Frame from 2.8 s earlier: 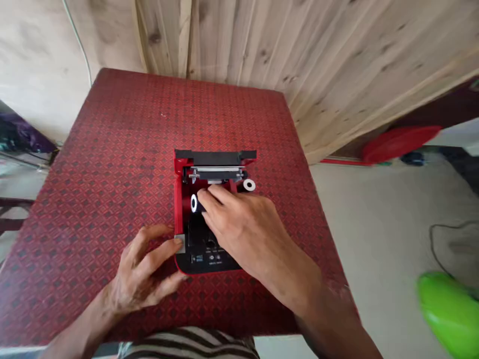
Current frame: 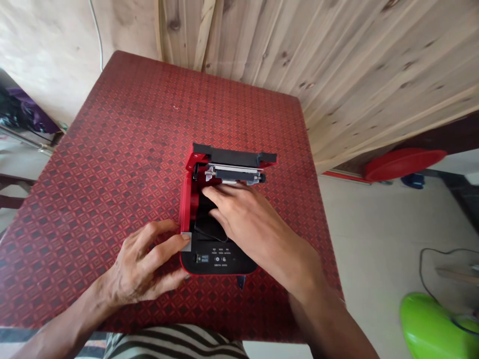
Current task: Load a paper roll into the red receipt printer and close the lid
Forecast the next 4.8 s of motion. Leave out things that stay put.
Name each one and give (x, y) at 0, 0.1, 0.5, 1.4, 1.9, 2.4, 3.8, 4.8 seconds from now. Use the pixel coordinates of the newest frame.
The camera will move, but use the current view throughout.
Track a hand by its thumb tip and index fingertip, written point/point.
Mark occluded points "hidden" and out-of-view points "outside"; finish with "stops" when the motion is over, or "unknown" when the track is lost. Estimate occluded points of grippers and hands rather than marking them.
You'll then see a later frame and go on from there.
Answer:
black paper roll with white end: (209, 204) (208, 205) (218, 209) hidden hidden hidden hidden (204, 207)
left hand: (184, 265)/(185, 240) (184, 265)/(186, 240) (177, 248)/(178, 198) (214, 292)/(220, 220) (212, 289)/(216, 221) (180, 280)/(176, 242) (194, 267)/(186, 239) (181, 263)/(184, 241)
right hand: (216, 203)/(202, 203) (217, 211)/(201, 209) (231, 246)/(216, 247) (246, 259)/(227, 260) (256, 256)/(245, 250) (268, 202)/(265, 196) (264, 202)/(259, 199) (211, 203)/(202, 201)

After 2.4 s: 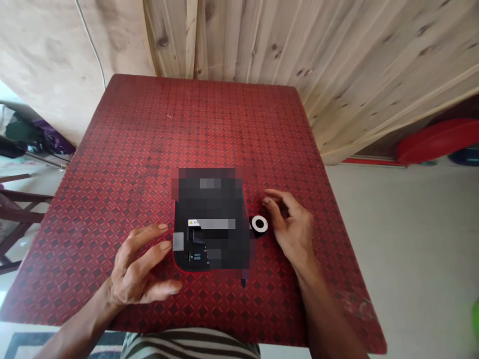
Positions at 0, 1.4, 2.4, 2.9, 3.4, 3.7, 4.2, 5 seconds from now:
black paper roll with white end: (257, 225) (257, 225) (257, 225) (257, 225) (257, 225) (257, 225) (257, 225) (202, 206)
black paper roll with white end: hidden hidden (198, 208) (239, 215) (258, 184) stops
left hand: (175, 278)/(166, 242) (188, 266)/(178, 239) (178, 263)/(178, 242) (178, 261)/(177, 240) (180, 258)/(175, 239) (179, 256)/(176, 238) (180, 256)/(179, 235) (180, 264)/(179, 239)
right hand: (266, 198)/(263, 193) (262, 200)/(257, 196) (205, 203)/(198, 203) (239, 223)/(237, 208) (253, 190)/(257, 183) (262, 199)/(267, 181) (255, 230)/(254, 218) (213, 210)/(207, 217)

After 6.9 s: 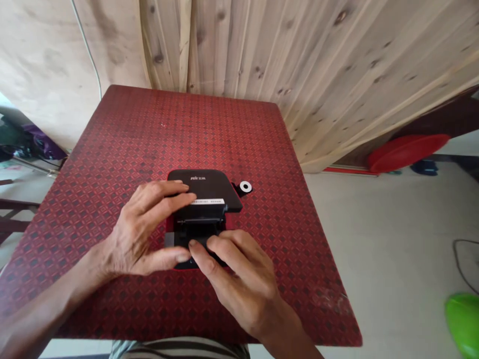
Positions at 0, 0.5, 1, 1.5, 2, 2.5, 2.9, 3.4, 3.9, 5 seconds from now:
black paper roll with white end: (193, 207) (193, 207) (193, 207) (193, 207) (193, 207) (193, 207) (193, 207) (190, 201) (276, 238) (240, 243)
left hand: (187, 254)/(192, 197) (193, 269)/(193, 221) (190, 271)/(190, 221) (174, 262)/(170, 242) (173, 260)/(169, 241) (175, 261)/(169, 240) (173, 259)/(169, 240) stops
right hand: (201, 253)/(191, 245) (196, 255)/(196, 244) (215, 258)/(211, 240) (257, 234)/(250, 228) (244, 230)/(236, 234) (254, 232)/(245, 232) (195, 210)/(190, 209) (193, 204)/(187, 207) (263, 241)/(265, 221) (239, 199)/(248, 177)

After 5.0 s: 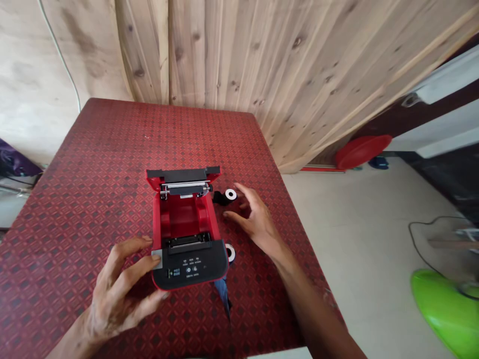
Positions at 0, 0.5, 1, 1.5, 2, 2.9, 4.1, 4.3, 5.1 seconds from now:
black paper roll with white end: (228, 196) (241, 197) (191, 230) (179, 218) stops
left hand: (160, 280)/(156, 261) (160, 279)/(156, 260) (161, 284)/(158, 259) (160, 284)/(158, 261) (161, 283)/(158, 261) (161, 288)/(158, 260) (153, 268)/(152, 242) (158, 237)/(153, 193) (164, 264)/(171, 200)
right hand: (226, 208)/(233, 186) (231, 203)/(228, 189) (195, 235)/(186, 228) (188, 222)/(181, 227) (186, 214)/(184, 224) (179, 250)/(169, 246) (193, 251)/(179, 259) (191, 250)/(175, 249) (184, 282)/(172, 259)

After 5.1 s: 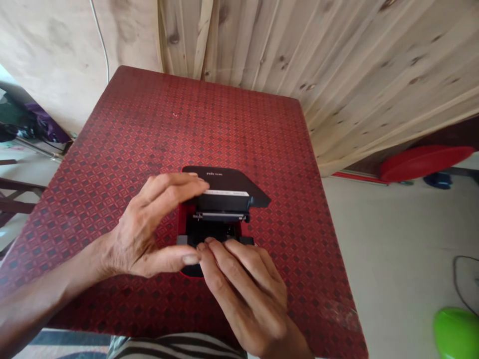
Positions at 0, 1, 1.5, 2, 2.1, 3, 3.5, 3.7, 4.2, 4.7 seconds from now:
black paper roll with white end: (211, 210) (211, 210) (211, 210) (211, 210) (211, 210) (211, 210) (202, 207) (202, 206) (209, 213) (269, 196)
left hand: (198, 257)/(208, 186) (205, 304)/(205, 228) (174, 286)/(175, 249) (180, 275)/(180, 247) (180, 275)/(180, 247) (181, 273)/(182, 244) (178, 273)/(181, 245) (177, 274)/(180, 246) (178, 265)/(182, 241) (175, 261)/(179, 240)
right hand: (211, 276)/(198, 248) (220, 274)/(199, 246) (262, 208)/(258, 204) (255, 207)/(250, 204) (255, 207)/(250, 204) (276, 226)/(274, 216) (211, 208)/(201, 203) (211, 205)/(203, 207) (216, 218)/(209, 215) (265, 201)/(268, 192)

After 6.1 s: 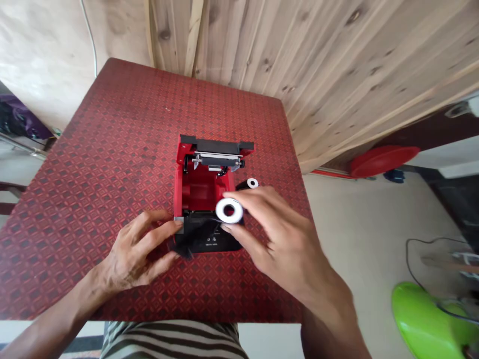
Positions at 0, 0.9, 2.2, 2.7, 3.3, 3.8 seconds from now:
red and black receipt printer: (209, 197) (209, 197) (211, 204) stops
black paper roll with white end: (230, 211) (198, 192) hidden hidden hidden hidden
left hand: (173, 246)/(179, 225) (173, 249)/(180, 223) (201, 262)/(208, 200) (202, 262)/(210, 203) (195, 258)/(186, 190) (189, 247)/(179, 186)
right hand: (231, 220)/(225, 203) (206, 189)/(196, 194) (221, 243)/(212, 234) (213, 243)/(215, 240) (241, 239)/(258, 207) (239, 263)/(257, 213)

